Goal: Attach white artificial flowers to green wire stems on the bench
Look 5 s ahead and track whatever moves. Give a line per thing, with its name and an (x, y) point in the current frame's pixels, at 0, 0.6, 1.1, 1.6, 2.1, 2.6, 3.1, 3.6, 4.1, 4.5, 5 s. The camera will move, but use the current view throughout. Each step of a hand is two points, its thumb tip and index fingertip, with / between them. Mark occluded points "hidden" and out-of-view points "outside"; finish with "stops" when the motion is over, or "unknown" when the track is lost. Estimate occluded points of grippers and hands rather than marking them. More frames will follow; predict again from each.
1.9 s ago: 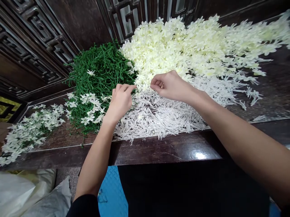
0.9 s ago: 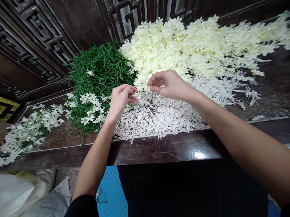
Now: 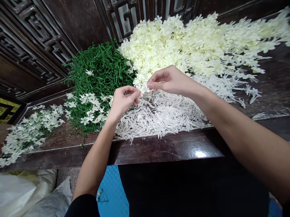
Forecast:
green wire stem: (135, 100) hidden hidden hidden (137, 97) (140, 93) (138, 93) (139, 89) (141, 88) stops
white artificial flower: (141, 92) (140, 93) (141, 91) (142, 91) (142, 89) (146, 87) (147, 82) (147, 85) (147, 84) (146, 86) (147, 88)
left hand: (141, 93)/(140, 93) (141, 90)/(141, 90) (141, 90)/(142, 90) (145, 93)/(145, 90) (142, 91)/(140, 86) (142, 90)/(137, 84) (141, 86)/(135, 82) (142, 89)/(138, 84) (145, 90)/(142, 87) (144, 91)/(141, 88) (144, 92)/(143, 90)
right hand: (142, 89)/(149, 89) (152, 105)/(155, 103) (146, 93)/(149, 95) (142, 93)/(143, 94) (139, 100)/(137, 85) (142, 92)/(145, 93) (139, 87)/(145, 86) (141, 91)/(146, 90) (140, 89)/(146, 89) (139, 93)/(145, 92) (140, 94)/(146, 95)

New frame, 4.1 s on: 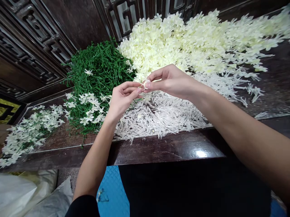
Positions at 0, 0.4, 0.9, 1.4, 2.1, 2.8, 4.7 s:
white artificial flower: (147, 84) (146, 86) (146, 87) (146, 86) (146, 88) (144, 85) (132, 80)
left hand: (144, 90)/(142, 87) (144, 91)/(141, 88) (144, 92)/(143, 89) (143, 91)/(141, 87) (143, 90)/(127, 97) (141, 89)/(134, 93) (142, 92)/(139, 90)
right hand: (140, 89)/(146, 88) (138, 92)/(145, 92) (140, 94)/(146, 94) (141, 92)/(144, 95) (142, 93)/(144, 96) (140, 92)/(141, 92) (145, 101)/(150, 105)

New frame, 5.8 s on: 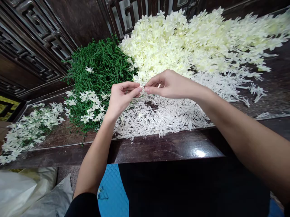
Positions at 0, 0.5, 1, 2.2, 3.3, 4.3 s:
left hand: (146, 89)/(142, 88) (139, 87)/(138, 85) (145, 89)/(143, 87) stops
right hand: (143, 93)/(144, 95) (151, 95)/(144, 94) (147, 91)/(147, 88) (142, 88)/(147, 87) (142, 86)/(141, 87) (138, 93)/(143, 92)

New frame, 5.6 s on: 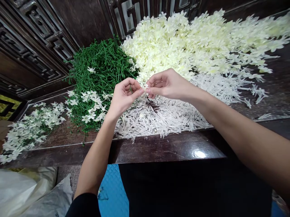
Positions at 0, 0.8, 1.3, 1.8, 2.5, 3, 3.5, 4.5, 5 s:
green wire stem: hidden (136, 89) (140, 85) (144, 82) (145, 87) (144, 87) (144, 87) (143, 83) (144, 85)
white artificial flower: (146, 88) (141, 92) (148, 86) (150, 80) (148, 84) (147, 84) (147, 83) (148, 81) (148, 85)
left hand: (147, 92)/(141, 90) (134, 69)/(142, 77) (144, 89)/(151, 82) (138, 85)/(142, 86) (142, 87)/(146, 91) (144, 86)/(145, 93) (144, 87)/(145, 93) (140, 85)/(145, 85) (141, 86)/(144, 88)
right hand: (141, 95)/(147, 93) (136, 100)/(142, 98) (143, 92)/(147, 91) (144, 87)/(151, 85) (145, 89)/(149, 90) (147, 89)/(148, 92) unknown

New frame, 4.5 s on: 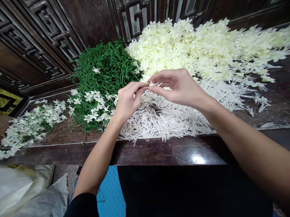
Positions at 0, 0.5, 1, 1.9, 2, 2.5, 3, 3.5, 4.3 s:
green wire stem: (147, 86) (149, 88) (149, 92) (134, 80) (120, 75) (69, 68) hidden hidden hidden
white artificial flower: (153, 84) (153, 88) (153, 91) (134, 71) (120, 66) (63, 57) hidden hidden hidden
left hand: (145, 88)/(149, 88) (145, 89)/(149, 91) (143, 91)/(148, 96) (132, 78)/(135, 80) (120, 73)/(124, 75) (86, 74)/(59, 61) (133, 85)/(135, 73) (124, 104)/(131, 93) (125, 72)/(122, 66)
right hand: (146, 91)/(144, 85) (149, 91)/(150, 93) (149, 96)/(152, 98) (147, 93)/(145, 84) (149, 87)/(147, 79) (146, 101)/(145, 96) (145, 103)/(146, 104) (148, 99)/(148, 101) (159, 86)/(157, 83)

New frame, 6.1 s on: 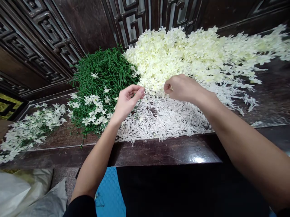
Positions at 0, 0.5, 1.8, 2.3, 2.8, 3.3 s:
white artificial flower: hidden (148, 87) (144, 92) (148, 91) (147, 90) (145, 90)
left hand: (145, 91)/(146, 93) (151, 95)/(148, 88) (147, 93)/(146, 91) (145, 94)/(146, 93) (147, 93)/(147, 92) (146, 91)/(144, 90)

